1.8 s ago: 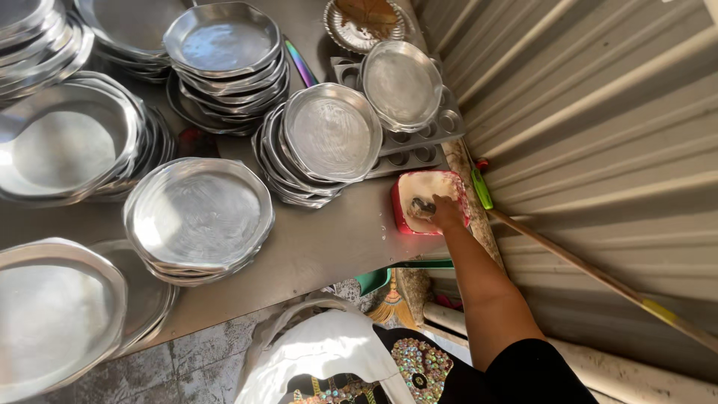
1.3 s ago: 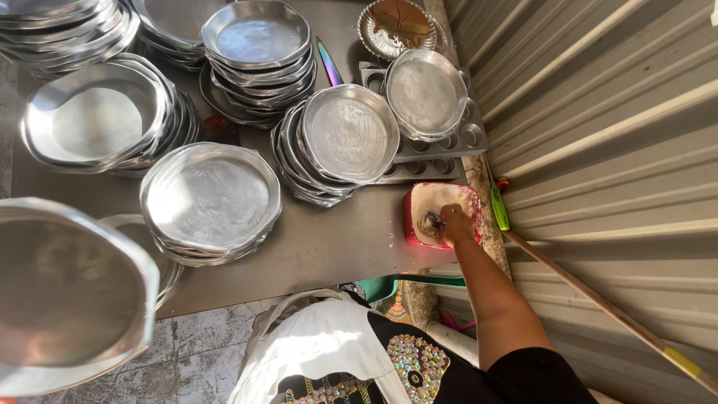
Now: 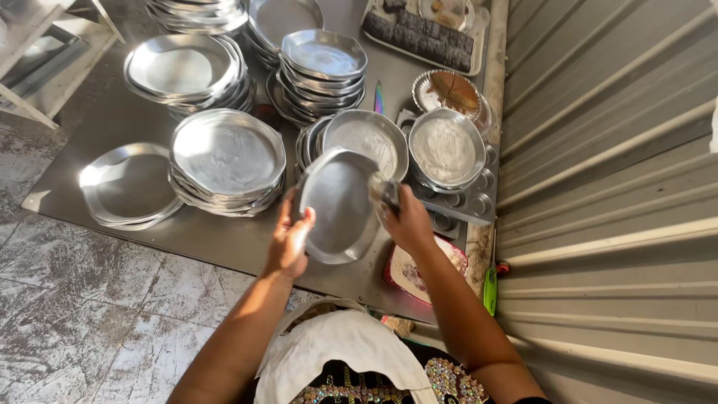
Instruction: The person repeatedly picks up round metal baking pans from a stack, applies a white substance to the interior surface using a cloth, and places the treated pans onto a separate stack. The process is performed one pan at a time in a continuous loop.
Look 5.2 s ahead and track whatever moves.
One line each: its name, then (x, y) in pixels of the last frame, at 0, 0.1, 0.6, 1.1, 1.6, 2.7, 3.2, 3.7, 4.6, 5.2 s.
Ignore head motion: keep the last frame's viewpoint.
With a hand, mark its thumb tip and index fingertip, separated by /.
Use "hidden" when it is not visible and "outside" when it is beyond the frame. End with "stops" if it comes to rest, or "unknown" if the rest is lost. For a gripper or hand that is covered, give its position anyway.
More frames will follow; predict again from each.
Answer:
greasy cloth: (384, 193) (360, 176) (333, 186) (320, 194) (298, 238) (318, 232) (344, 193) (329, 219) (337, 255) (367, 260)
large round metal pan: (340, 206) (345, 206) (324, 204) (320, 203) (311, 178) (305, 197) (313, 205) (302, 201) (233, 153) (233, 153)
left hand: (309, 214)/(303, 187) (318, 213)/(311, 186) (300, 213)/(292, 186) (299, 211)/(289, 183) (279, 200)/(267, 171) (283, 213)/(276, 185) (295, 225)/(288, 196) (284, 218)/(274, 192) (187, 168)/(144, 165) (153, 235)/(113, 236)
right hand: (384, 209)/(395, 192) (352, 191)/(367, 180) (326, 187)/(340, 184) (312, 197)/(328, 175) (291, 232)/(302, 215) (323, 239)/(332, 219) (333, 198)/(349, 190) (330, 215)/(346, 203) (336, 250)/(341, 234) (365, 260)/(369, 250)

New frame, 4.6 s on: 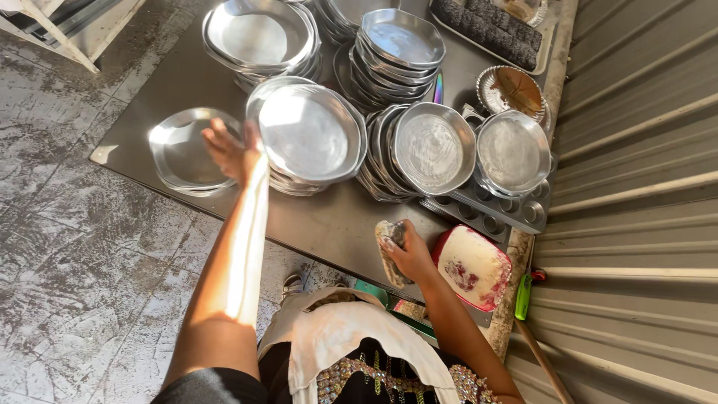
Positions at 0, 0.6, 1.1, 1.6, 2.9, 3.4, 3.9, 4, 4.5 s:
greasy cloth: (389, 247) (417, 258) (464, 261) (447, 259) (455, 208) (444, 224) (445, 213) (434, 217) (471, 178)
medium round metal pan: (193, 149) (209, 154) (256, 227) (338, 243) (451, 240) (452, 213) (466, 216) (467, 213) (458, 217)
left hand: (250, 134)/(209, 126) (203, 194)/(165, 189) (231, 260)/(206, 249) (299, 261)/(284, 246) (399, 217)/(405, 192) (394, 211)/(399, 181) (413, 215)/(418, 183) stops
right hand: (386, 241)/(392, 225) (411, 255)/(415, 246) (461, 267)/(473, 256) (446, 265)/(457, 255) (441, 216)/(464, 205) (437, 229)/(453, 215) (444, 205)/(468, 196) (432, 212)/(456, 200) (466, 184)/(495, 173)

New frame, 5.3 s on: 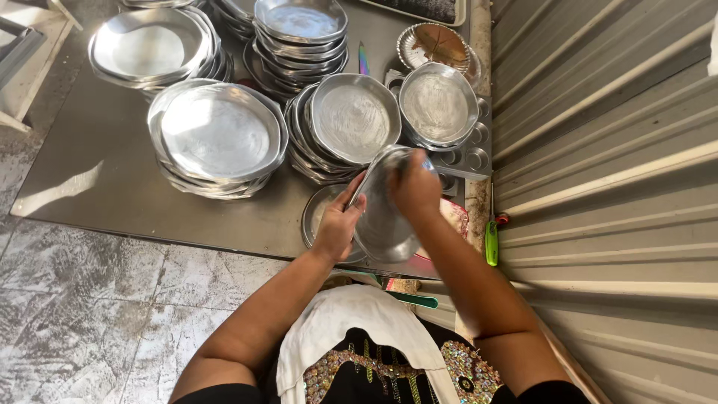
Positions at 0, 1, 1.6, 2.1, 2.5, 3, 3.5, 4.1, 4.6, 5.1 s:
greasy cloth: (398, 168) (427, 238) (410, 208) (420, 236) (386, 197) (393, 176) (390, 180) (396, 152) (363, 224) (360, 218)
medium round metal pan: (388, 204) (357, 104) stops
large round metal pan: (331, 223) (331, 223) (331, 223) (351, 212) (399, 182) (435, 180) (417, 174) (397, 182) (379, 171) (383, 184)
left hand: (364, 198)/(366, 175) (310, 109)/(300, 93) (308, 218)/(297, 206) (302, 227)/(293, 222) (334, 205)/(329, 187) (370, 195)/(370, 169) (363, 180)/(362, 159) (360, 181)/(358, 160) (344, 174)/(342, 154) (353, 182)/(354, 164)
right hand: (392, 168)/(413, 157) (425, 236)/(438, 227) (408, 208)/(423, 200) (419, 231)/(428, 220) (387, 204)/(402, 186) (389, 180)/(408, 165) (389, 174)/(416, 153) (386, 156)/(411, 137) (354, 222)/(361, 194) (357, 215)/(368, 189)

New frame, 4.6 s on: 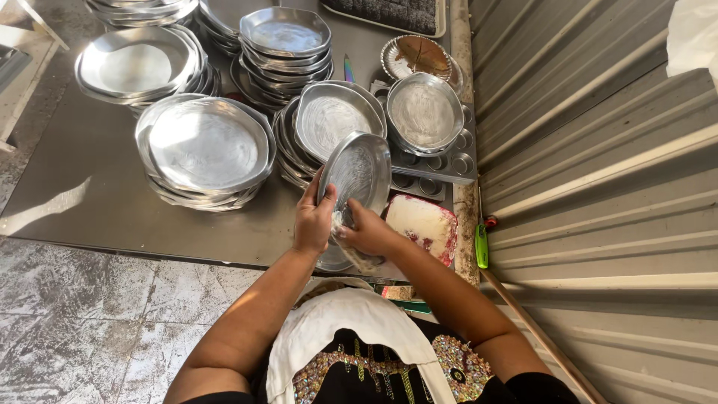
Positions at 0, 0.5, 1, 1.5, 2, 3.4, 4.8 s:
greasy cloth: (351, 236) (348, 230) (330, 208) (326, 196) (339, 216) (409, 244) (368, 186)
large round metal pan: (356, 185) (363, 197) (350, 202) (342, 200) (244, 147) (209, 139) (209, 139)
small round metal pan: (333, 249) (333, 249) (333, 249) (333, 249) (333, 249) (336, 230) (379, 188)
left hand: (329, 187)/(327, 169) (338, 195)/(338, 177) (322, 202)/(322, 184) (312, 194)/(313, 177) (199, 162)/(182, 160) (306, 246)/(298, 241) (344, 185)/(343, 164)
right hand: (342, 234)/(348, 206) (344, 227)/(355, 202) (328, 212)/(342, 190) (319, 198)/(335, 178) (334, 212)/(342, 193) (414, 248)/(410, 237) (367, 184)/(387, 162)

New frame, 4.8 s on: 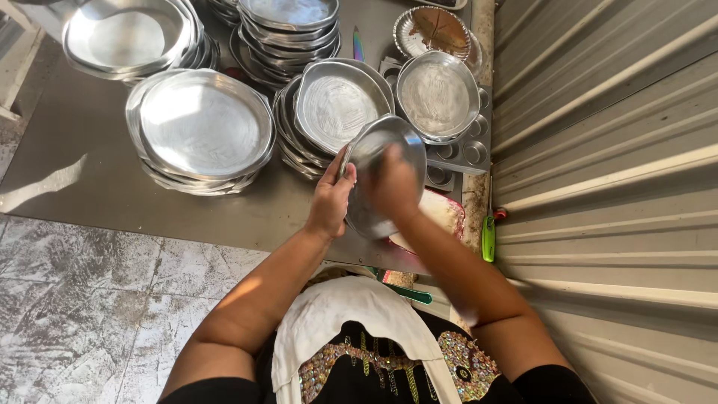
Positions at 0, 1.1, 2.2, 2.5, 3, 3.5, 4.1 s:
greasy cloth: (374, 171) (408, 157) (380, 215) (456, 230) (450, 250) (411, 231) (389, 224)
small round metal pan: (384, 176) (376, 169) (391, 151) (429, 89) (427, 85) (437, 104) (437, 104)
left hand: (349, 170)/(348, 148) (341, 170)/(338, 148) (354, 142)/(351, 123) (402, 89)/(385, 77) (408, 98)/(378, 84) (424, 126)/(402, 96) (222, 228)/(227, 225)
right hand: (373, 168)/(395, 146) (402, 162)/(424, 155) (373, 205)/(383, 189) (457, 226)/(468, 203) (451, 239)/(457, 225) (422, 230)/(423, 217) (383, 234)/(382, 221)

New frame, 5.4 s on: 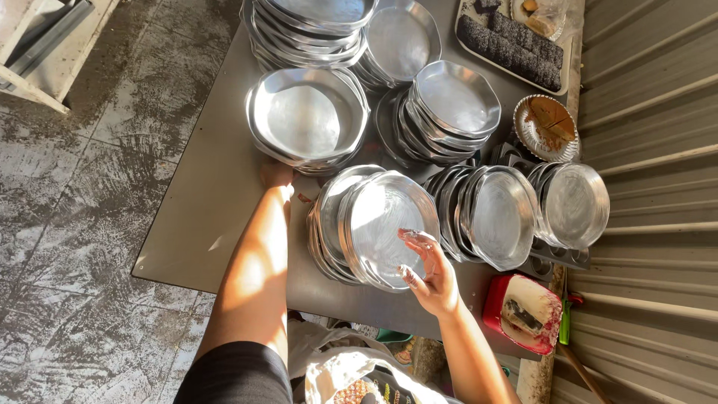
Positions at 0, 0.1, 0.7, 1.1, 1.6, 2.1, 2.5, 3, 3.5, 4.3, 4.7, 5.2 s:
stack of round metal pans: (307, 118) (309, 118) (239, 161) (221, 198) (206, 209) (211, 207) (199, 279) (309, 333) (395, 298) (423, 283) (439, 283) (439, 283)
left hand: (294, 153)/(286, 153) (294, 153)/(287, 155) (226, 191)/(222, 185) (194, 220)/(200, 216) (117, 162)/(179, 171) (159, 165)/(195, 180) (156, 225)/(194, 234) (271, 288)/(296, 291) (362, 260)/(377, 263) (359, 258)/(372, 257) (394, 266)/(381, 253) (409, 271)/(403, 263)
right hand: (400, 271)/(409, 239) (403, 271)/(412, 240) (367, 302)/(373, 260) (284, 303)/(301, 248) (294, 212)/(300, 202) (281, 226)/(276, 220) (271, 290)/(285, 266) (362, 335)/(369, 311) (439, 312)/(434, 294) (496, 308)/(501, 298) (497, 307)/(501, 291) (491, 310)/(499, 295)

